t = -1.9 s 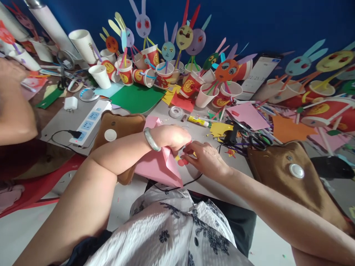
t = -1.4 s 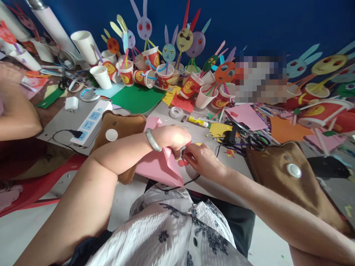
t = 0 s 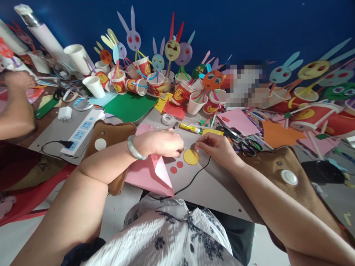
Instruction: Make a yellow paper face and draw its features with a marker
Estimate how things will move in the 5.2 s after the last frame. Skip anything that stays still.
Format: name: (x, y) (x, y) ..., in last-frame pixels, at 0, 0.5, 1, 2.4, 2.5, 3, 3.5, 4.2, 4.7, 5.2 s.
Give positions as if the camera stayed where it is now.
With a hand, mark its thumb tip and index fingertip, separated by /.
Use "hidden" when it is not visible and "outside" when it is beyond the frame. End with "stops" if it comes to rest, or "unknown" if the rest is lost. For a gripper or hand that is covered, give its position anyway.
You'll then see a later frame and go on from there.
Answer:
large pink paper sheet: (149, 164) (150, 164) (155, 159) stops
left hand: (177, 152)/(172, 153) (189, 138)/(179, 144) (192, 142)/(191, 145) (192, 142)/(190, 143) (195, 148)/(192, 149) (193, 162)/(195, 151) (191, 166)/(196, 152) (195, 163)/(193, 150) (195, 166)/(194, 151) (196, 164)/(196, 147)
right hand: (195, 142)/(197, 144) (195, 144)/(198, 146) (196, 142)/(197, 144) (199, 154)/(201, 147) (199, 156)/(201, 147) (197, 159)/(199, 150) (195, 162)/(199, 151) (195, 156)/(201, 146) (196, 157)/(203, 146) (200, 147)/(199, 146)

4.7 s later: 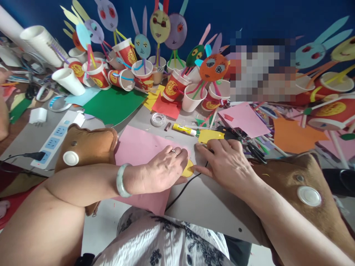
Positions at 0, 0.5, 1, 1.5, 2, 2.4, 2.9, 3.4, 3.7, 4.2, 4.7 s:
yellow glue stick: (184, 129) (184, 129) (184, 129) (184, 129) (184, 129) (184, 129) (207, 119) (204, 143) (207, 146) (199, 150) (198, 150)
right hand: (190, 165)/(198, 150) (194, 154)/(194, 151) (192, 160)/(191, 154) (194, 156)/(191, 153) (198, 149)/(196, 142) (185, 132)/(187, 129) (194, 123)/(201, 124) (197, 144)/(199, 141) (200, 146)/(201, 144) (193, 151)/(192, 149) (192, 151)/(193, 149)

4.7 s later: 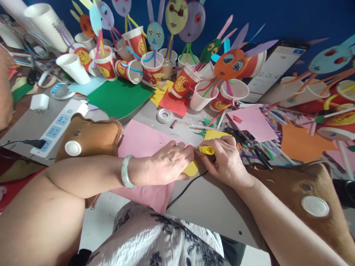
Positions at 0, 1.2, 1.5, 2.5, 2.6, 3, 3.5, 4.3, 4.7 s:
yellow glue stick: (205, 150) (211, 146) (207, 148) (206, 148) (207, 147) (207, 149) (213, 143) (207, 143) (206, 144)
right hand: (198, 150)/(199, 149) (201, 147)/(205, 145) (199, 147)/(202, 147) (198, 148)/(201, 147) (200, 146)/(203, 145) (199, 149)/(203, 148) (204, 143)/(208, 140) (201, 143)/(203, 140) (199, 144)/(201, 141)

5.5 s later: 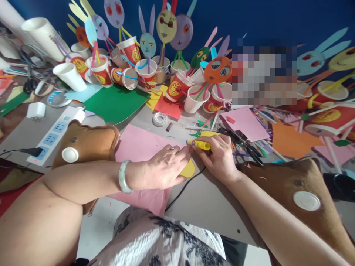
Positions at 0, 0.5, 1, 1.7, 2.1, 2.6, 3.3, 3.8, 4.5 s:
yellow glue stick: (200, 145) (200, 145) (204, 144) (200, 146) (199, 145) (202, 144) (201, 145) (204, 146) (207, 144)

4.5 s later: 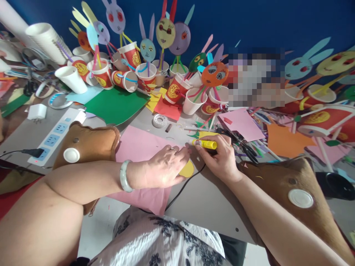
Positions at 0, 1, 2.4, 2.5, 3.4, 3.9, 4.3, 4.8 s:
yellow glue stick: (205, 144) (203, 148) (201, 151) (202, 150) (202, 151) (203, 153) (202, 151) (206, 148)
right hand: (197, 144)/(199, 141) (196, 148)/(200, 148) (193, 150)/(197, 149) (194, 149)/(198, 150) (194, 148)/(199, 150) (195, 149)/(198, 150) (194, 149)/(198, 150) (197, 146)/(201, 147)

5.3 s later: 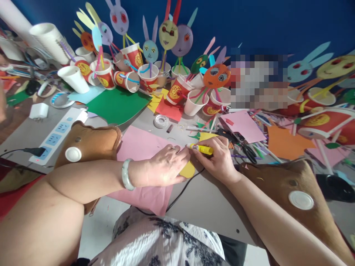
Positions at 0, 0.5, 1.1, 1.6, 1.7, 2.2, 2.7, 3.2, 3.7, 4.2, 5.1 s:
yellow glue stick: (201, 149) (212, 142) (229, 129) (221, 134) (218, 133) (204, 143) (197, 136) stops
left hand: (186, 175)/(188, 156) (186, 174)/(190, 154) (186, 176)/(189, 154) (187, 176)/(188, 156) (188, 176)/(188, 157) (183, 175)/(189, 156) (184, 175)/(189, 155) (183, 173)/(188, 156) (182, 172)/(186, 160) (182, 170)/(185, 159) (192, 154)/(186, 155)
right hand: (193, 148)/(196, 146) (207, 141)/(213, 140) (225, 131)/(230, 126) (217, 134)/(213, 132) (214, 134)/(210, 131) (200, 144)/(199, 146) (196, 147)/(192, 149) (193, 148)/(191, 149) (194, 147)/(191, 150) (193, 148)/(192, 152) (194, 151)/(196, 155)

